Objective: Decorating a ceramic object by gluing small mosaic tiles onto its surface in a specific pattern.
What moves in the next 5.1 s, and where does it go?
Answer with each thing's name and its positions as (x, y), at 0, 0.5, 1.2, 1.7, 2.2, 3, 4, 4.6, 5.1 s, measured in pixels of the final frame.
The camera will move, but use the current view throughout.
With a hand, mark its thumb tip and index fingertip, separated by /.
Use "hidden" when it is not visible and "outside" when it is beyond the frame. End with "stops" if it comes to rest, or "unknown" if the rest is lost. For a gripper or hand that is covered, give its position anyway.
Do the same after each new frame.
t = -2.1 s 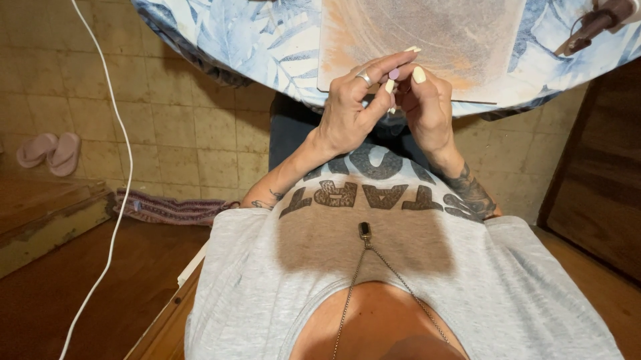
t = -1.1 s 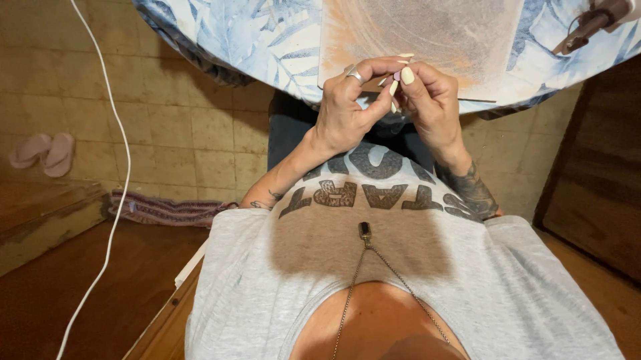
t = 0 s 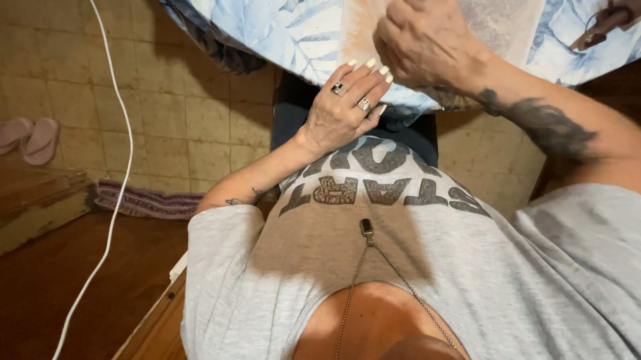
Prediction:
small lilac mosaic tile: hidden hidden (431, 56) (440, 43) (449, 29) (453, 45) hidden hidden (492, 32)
white glue bottle with brown nozzle: (621, 14) (621, 14) (621, 14) (621, 14) (621, 14) (621, 14) outside outside outside
left hand: (382, 103)/(389, 80) (395, 82)/(404, 45) (418, 74)/(430, 45) (395, 101)/(396, 69) (436, 52)/(457, 14) (455, 55)/(459, 32) (469, 16)/(459, 9) (485, 24)/(464, 17) (495, 32)/(462, 24)
right hand: (376, 39)/(397, 33) (463, 42)/(469, 51) (439, 52)/(418, 60) (419, 73)/(446, 54) (458, 28)/(451, 48) (440, 55)/(465, 43) outside outside outside

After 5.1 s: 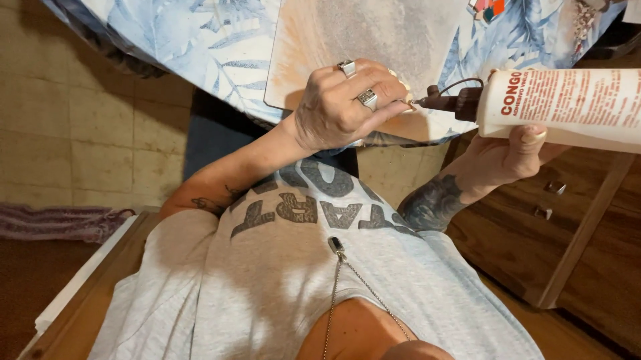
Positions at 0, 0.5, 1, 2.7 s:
white glue bottle with brown nozzle: (561, 106) (561, 109) (560, 111) (512, 77)
left hand: (413, 104)/(387, 91) (417, 106)/(379, 106) (419, 109)/(401, 97) (384, 94)/(389, 95)
right hand: (532, 127)/(547, 91) (536, 128)/(554, 93) (536, 132)/(561, 105) (506, 72)/(517, 52)

